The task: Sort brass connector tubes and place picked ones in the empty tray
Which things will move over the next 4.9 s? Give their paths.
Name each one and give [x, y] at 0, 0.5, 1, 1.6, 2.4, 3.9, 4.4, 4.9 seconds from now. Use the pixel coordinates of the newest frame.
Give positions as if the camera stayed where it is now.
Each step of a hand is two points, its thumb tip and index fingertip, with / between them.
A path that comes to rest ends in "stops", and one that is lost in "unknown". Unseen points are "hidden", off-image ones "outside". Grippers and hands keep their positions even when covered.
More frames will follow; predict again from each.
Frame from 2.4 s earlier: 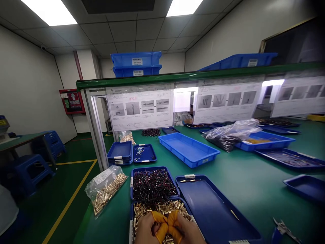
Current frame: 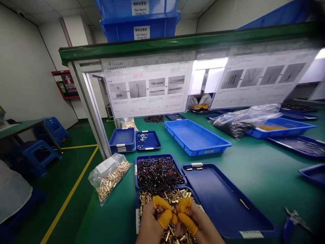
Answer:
brass connector tube: [174, 210] [176, 213] [175, 207] [175, 211] [178, 207] [178, 210] [178, 217] [173, 228]
left hand: [173, 212]/[168, 212] [168, 210]/[170, 204] [166, 210]/[171, 204] [163, 212]/[171, 207] [168, 210]/[173, 207] [170, 211]/[175, 215] [172, 220]/[175, 215] [168, 236]/[172, 225]

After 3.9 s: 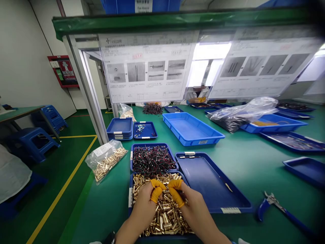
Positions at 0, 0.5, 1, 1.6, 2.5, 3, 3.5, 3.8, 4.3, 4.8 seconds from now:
brass connector tube: [168, 188] [165, 192] [163, 200] [188, 158] stops
brass connector tube: hidden hidden hidden hidden [171, 185] [169, 193] [169, 194] [169, 195] [167, 190] [166, 190]
left hand: [160, 188]/[164, 192] [161, 196]/[164, 192] [157, 209]/[161, 200] [141, 217]/[146, 205] [162, 189]/[167, 187] [164, 195]/[168, 194] [165, 197]/[169, 195] [166, 196]/[167, 194] [162, 188]/[158, 183] [162, 192]/[164, 187]
right hand: [172, 192]/[169, 192] [168, 187]/[166, 189] [156, 203]/[156, 199] [185, 179]/[185, 176] [176, 190]/[174, 187] [174, 200]/[175, 204] [173, 204]/[176, 207] [169, 202]/[171, 204] [167, 193]/[170, 197] [169, 193]/[178, 207]

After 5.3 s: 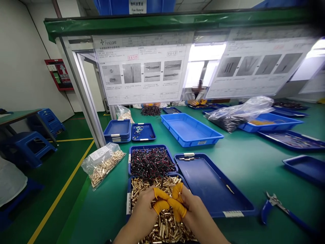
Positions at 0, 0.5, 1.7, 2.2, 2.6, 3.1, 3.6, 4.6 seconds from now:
brass connector tube: [171, 199] [170, 197] [197, 186] [207, 176] [214, 169] stops
left hand: [169, 199]/[170, 203] [168, 197]/[168, 198] [181, 211]/[164, 181] outside unknown
right hand: [170, 200]/[173, 203] [166, 195]/[166, 195] [202, 189]/[198, 189] [193, 151]/[194, 147] [220, 125]/[211, 121] [301, 110]/[295, 102] [177, 176]/[172, 173] [165, 192]/[166, 193]

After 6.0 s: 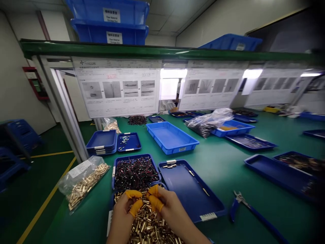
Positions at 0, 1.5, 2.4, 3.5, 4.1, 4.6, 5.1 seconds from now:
brass connector tube: [146, 197] [148, 207] [176, 167] stops
brass connector tube: hidden hidden [142, 197] [142, 206] [142, 209] [146, 203] [142, 200]
left hand: [142, 200]/[141, 195] [138, 215]/[142, 215] [137, 198]/[137, 196] [139, 206]/[141, 208] [136, 202]/[137, 207] [129, 222]/[136, 221] [137, 196]/[139, 196]
right hand: [149, 199]/[152, 207] [139, 211]/[149, 211] [145, 206]/[145, 206] [140, 210]/[145, 213] [137, 215]/[145, 222] [150, 201]/[155, 208] [145, 204]/[148, 212]

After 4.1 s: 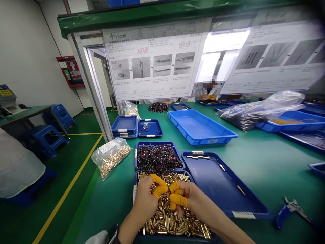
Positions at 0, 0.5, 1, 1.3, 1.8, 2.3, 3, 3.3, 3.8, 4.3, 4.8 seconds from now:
brass connector tube: [169, 190] [172, 186] [168, 183] [168, 183] [170, 184] [171, 185] [171, 193] [173, 198] [187, 177] [199, 159] [199, 159]
brass connector tube: hidden hidden hidden hidden hidden hidden hidden hidden hidden [172, 181] [169, 189]
left hand: [162, 184]/[162, 187] [153, 198]/[160, 199] [163, 179]/[164, 178] [164, 178]/[164, 181] [168, 184]/[168, 187] [169, 188]/[169, 186] [167, 195]/[168, 197] [169, 206]/[170, 196] [140, 176]/[146, 172] [155, 174]/[154, 174] [170, 186]/[166, 188]
right hand: [165, 195]/[172, 203] [176, 185]/[182, 193] [172, 187]/[174, 194] [173, 185]/[174, 197] [171, 187]/[173, 189] [174, 186]/[175, 188] [169, 198]/[176, 200] [164, 209]/[168, 195] [191, 170]/[200, 167] [172, 188]/[172, 187] [174, 197]/[171, 198]

